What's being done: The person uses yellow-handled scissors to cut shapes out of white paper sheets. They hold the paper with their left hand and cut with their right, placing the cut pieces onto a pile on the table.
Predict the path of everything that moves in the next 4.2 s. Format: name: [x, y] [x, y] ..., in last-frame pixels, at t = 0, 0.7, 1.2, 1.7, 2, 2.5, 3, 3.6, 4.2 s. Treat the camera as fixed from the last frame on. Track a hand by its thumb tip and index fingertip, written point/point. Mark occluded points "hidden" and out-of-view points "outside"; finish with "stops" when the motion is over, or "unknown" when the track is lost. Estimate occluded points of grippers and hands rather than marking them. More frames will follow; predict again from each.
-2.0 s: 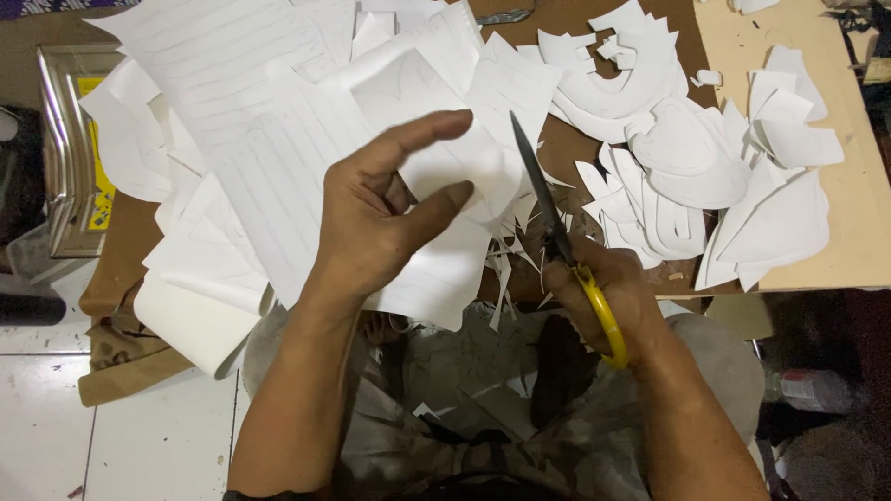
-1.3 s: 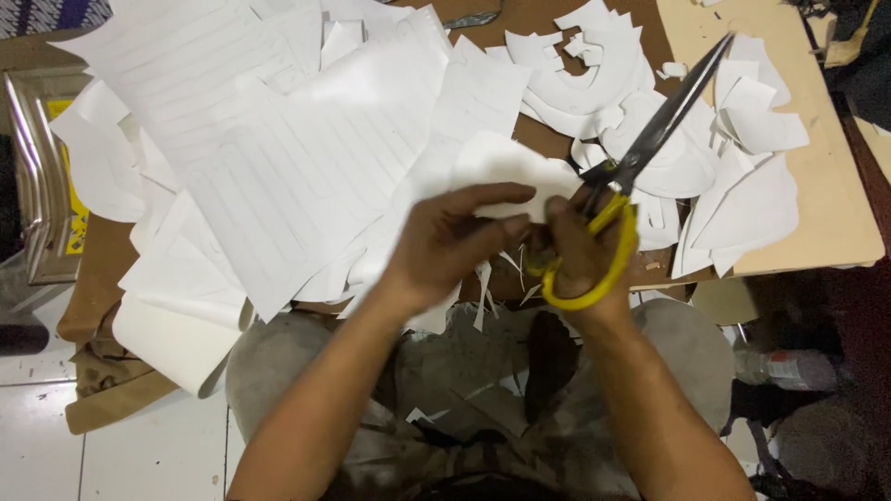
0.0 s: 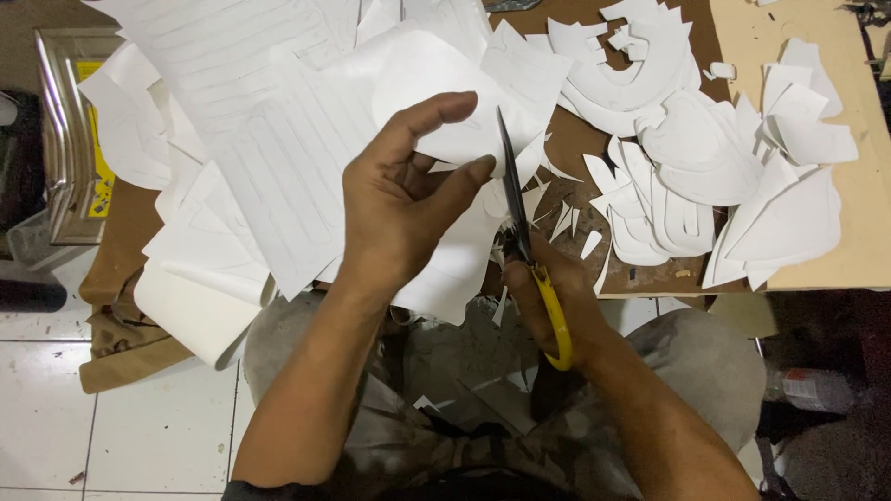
yellow-handled scissors: [528, 250] [529, 250] [530, 252] [532, 259] [537, 266] [539, 287] [542, 296] [538, 303] [546, 299]
small white paper pattern piece: [445, 118] [469, 126] [469, 123] [478, 138] [484, 145] [482, 179] [508, 212] [489, 223] [508, 253]
left hand: [488, 168]/[470, 106] [492, 169]/[468, 104] [492, 169]/[466, 98] [477, 187]/[470, 98] [479, 199]/[477, 111] [469, 218]/[478, 126] [494, 254]/[520, 162] [459, 237]/[487, 160] [485, 262]/[528, 187]
right hand: [510, 265]/[505, 275] [509, 272]/[493, 258] [512, 269]/[504, 268] [520, 279]/[525, 293] [522, 289]/[533, 301] [529, 321]/[535, 326] [529, 329]/[529, 330] [533, 337]/[537, 346] [534, 324]/[516, 317]

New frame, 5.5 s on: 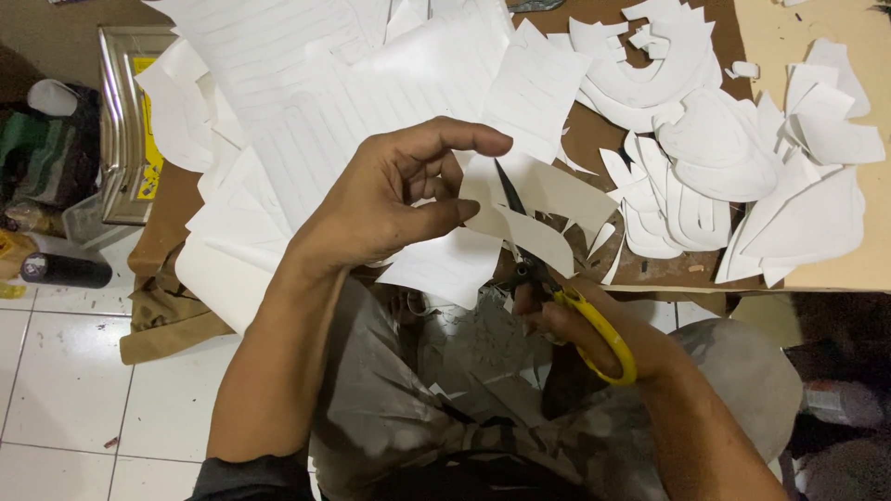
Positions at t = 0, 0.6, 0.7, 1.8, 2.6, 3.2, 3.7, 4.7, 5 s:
yellow-handled scissors: [540, 273] [544, 275] [544, 274] [536, 265] [539, 258] [549, 258] [546, 251] stops
small white paper pattern piece: [522, 206] [521, 214] [523, 214] [521, 172] [497, 178] [494, 162] [491, 154] [514, 190] [514, 186]
left hand: [473, 218]/[502, 150] [481, 230]/[518, 166] [483, 230]/[514, 163] [489, 214]/[495, 154] [482, 201]/[488, 123] [485, 178]/[475, 129] [500, 185]/[478, 123] [507, 195]/[494, 143] [509, 195]/[496, 142]
right hand: [544, 308]/[515, 280] [535, 302]/[524, 296] [533, 301]/[520, 281] [533, 295]/[536, 311] [536, 292]/[547, 314] [536, 285]/[535, 287] [534, 281]/[537, 298] [526, 273]/[516, 261] [528, 265]/[511, 267]

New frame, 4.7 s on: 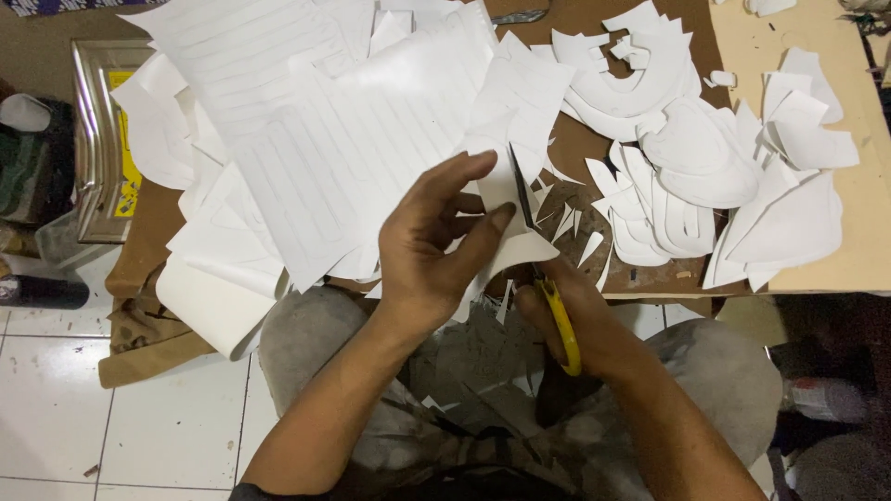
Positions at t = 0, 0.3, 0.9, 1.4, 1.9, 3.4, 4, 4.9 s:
yellow-handled scissors: [540, 264] [538, 264] [531, 249] [535, 246] [538, 249] [550, 249] [558, 241] outside
small white paper pattern piece: [507, 209] [506, 205] [503, 238] [510, 238] [505, 248] [467, 250] [527, 303] [632, 293]
left hand: [500, 214]/[485, 162] [501, 214]/[487, 162] [497, 217]/[492, 176] [510, 223]/[505, 180] [504, 225]/[500, 182] [453, 222]/[458, 186] [515, 286]/[522, 242] [578, 283]/[579, 273]
right hand: [520, 289]/[509, 276] [522, 282]/[505, 283] [511, 285]/[500, 250] [522, 279]/[505, 244] [526, 280]/[511, 263] [538, 269]/[550, 287] [543, 277]/[544, 273] outside

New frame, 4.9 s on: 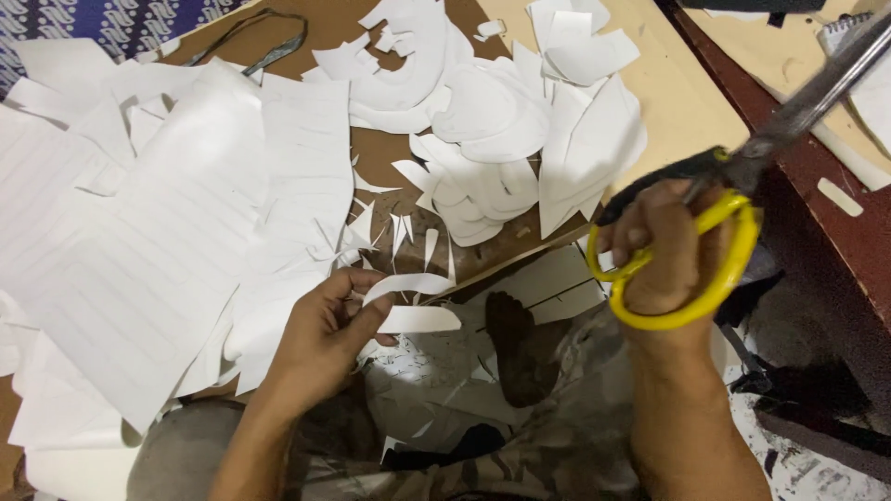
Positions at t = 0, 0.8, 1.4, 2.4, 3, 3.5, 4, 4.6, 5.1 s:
yellow-handled scissors: [738, 170] [756, 157] [692, 152] [751, 150] [723, 142] [705, 148] [696, 146] [681, 147] [668, 147]
small white paper pattern piece: [411, 302] [463, 201] [504, 179] stops
stack of rounded white paper cutouts: [490, 111] [490, 111] [490, 111] [507, 102] [520, 77] [513, 80] [513, 80] [518, 84] [522, 75]
left hand: [389, 302]/[392, 289] [437, 230]/[431, 203] [495, 251]/[472, 207] [518, 162]/[494, 97] [494, 145]/[512, 98] [501, 175]/[463, 166] [528, 114]/[481, 65] [532, 109]/[471, 59] [525, 103]/[490, 36]
right hand: [650, 190]/[658, 221] [666, 187]/[685, 221] [622, 185]/[628, 206] [670, 181]/[689, 212] [647, 180]/[667, 213] [632, 189]/[661, 213] [628, 183]/[640, 211] [612, 190]/[641, 201] [602, 188]/[631, 207]

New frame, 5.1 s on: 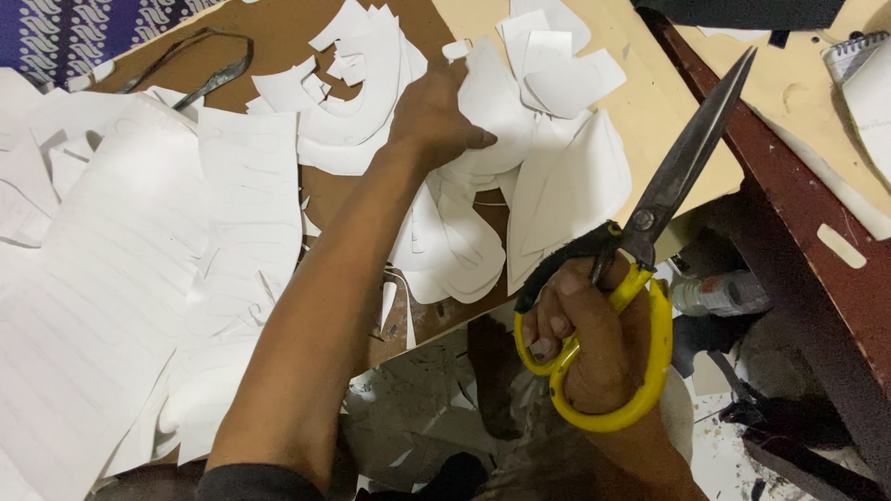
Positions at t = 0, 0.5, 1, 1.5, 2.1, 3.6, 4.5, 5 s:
yellow-handled scissors: [639, 234] [634, 227] [636, 251] [662, 223] [661, 216] [684, 216] [296, 325] [252, 284]
long white paper sheet with pencil outlines: [239, 264] [239, 264] [239, 264] [239, 264] [239, 264] [239, 264] [239, 264] [244, 295]
stack of rounded white paper cutouts: [490, 109] [485, 87] [473, 93] stops
left hand: [494, 140]/[455, 62] [474, 104]/[444, 18] [363, 182]/[357, 151] [423, 147]/[407, 111] [436, 148]/[402, 118] [340, 161]/[322, 124] [131, 432]/[107, 377] [119, 462]/[118, 414]
right hand: [563, 274]/[595, 302] [564, 267]/[584, 294] [553, 275]/[561, 282] [583, 248]/[585, 268] [579, 250]/[586, 275] [594, 240]/[603, 252] [312, 364]/[342, 325] [236, 326]/[271, 325]

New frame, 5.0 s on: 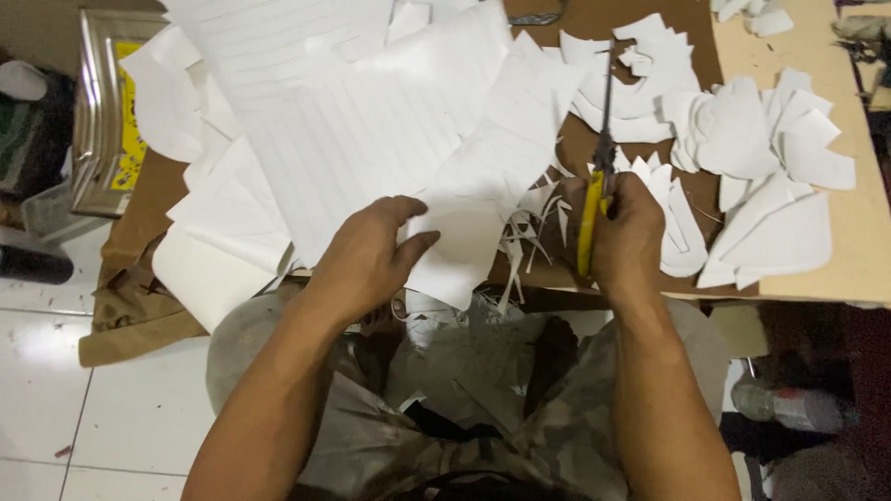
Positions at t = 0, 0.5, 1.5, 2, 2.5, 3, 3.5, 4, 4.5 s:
yellow-handled scissors: [603, 160] [594, 162] [787, 143] [750, 159] [549, 268] [554, 282] [552, 284] [548, 284] [539, 284]
long white paper sheet with pencil outlines: [487, 181] [488, 177] [562, 190] [568, 183] [468, 148] [485, 157] stops
left hand: [426, 235]/[424, 205] [436, 235]/[412, 212] [516, 231]/[492, 210] [510, 230]/[534, 175] [465, 143]/[474, 59] [484, 168]/[523, 68] [489, 179]/[535, 78] [482, 180]/[526, 79] [479, 185]/[521, 82]
right hand: [563, 185]/[580, 199] [562, 191]/[571, 204] [667, 148]/[717, 159] [666, 150]/[686, 167] [540, 303]/[522, 277] [546, 311]/[523, 270] [547, 308]/[535, 309] [541, 307]/[557, 322] [532, 317]/[524, 310]

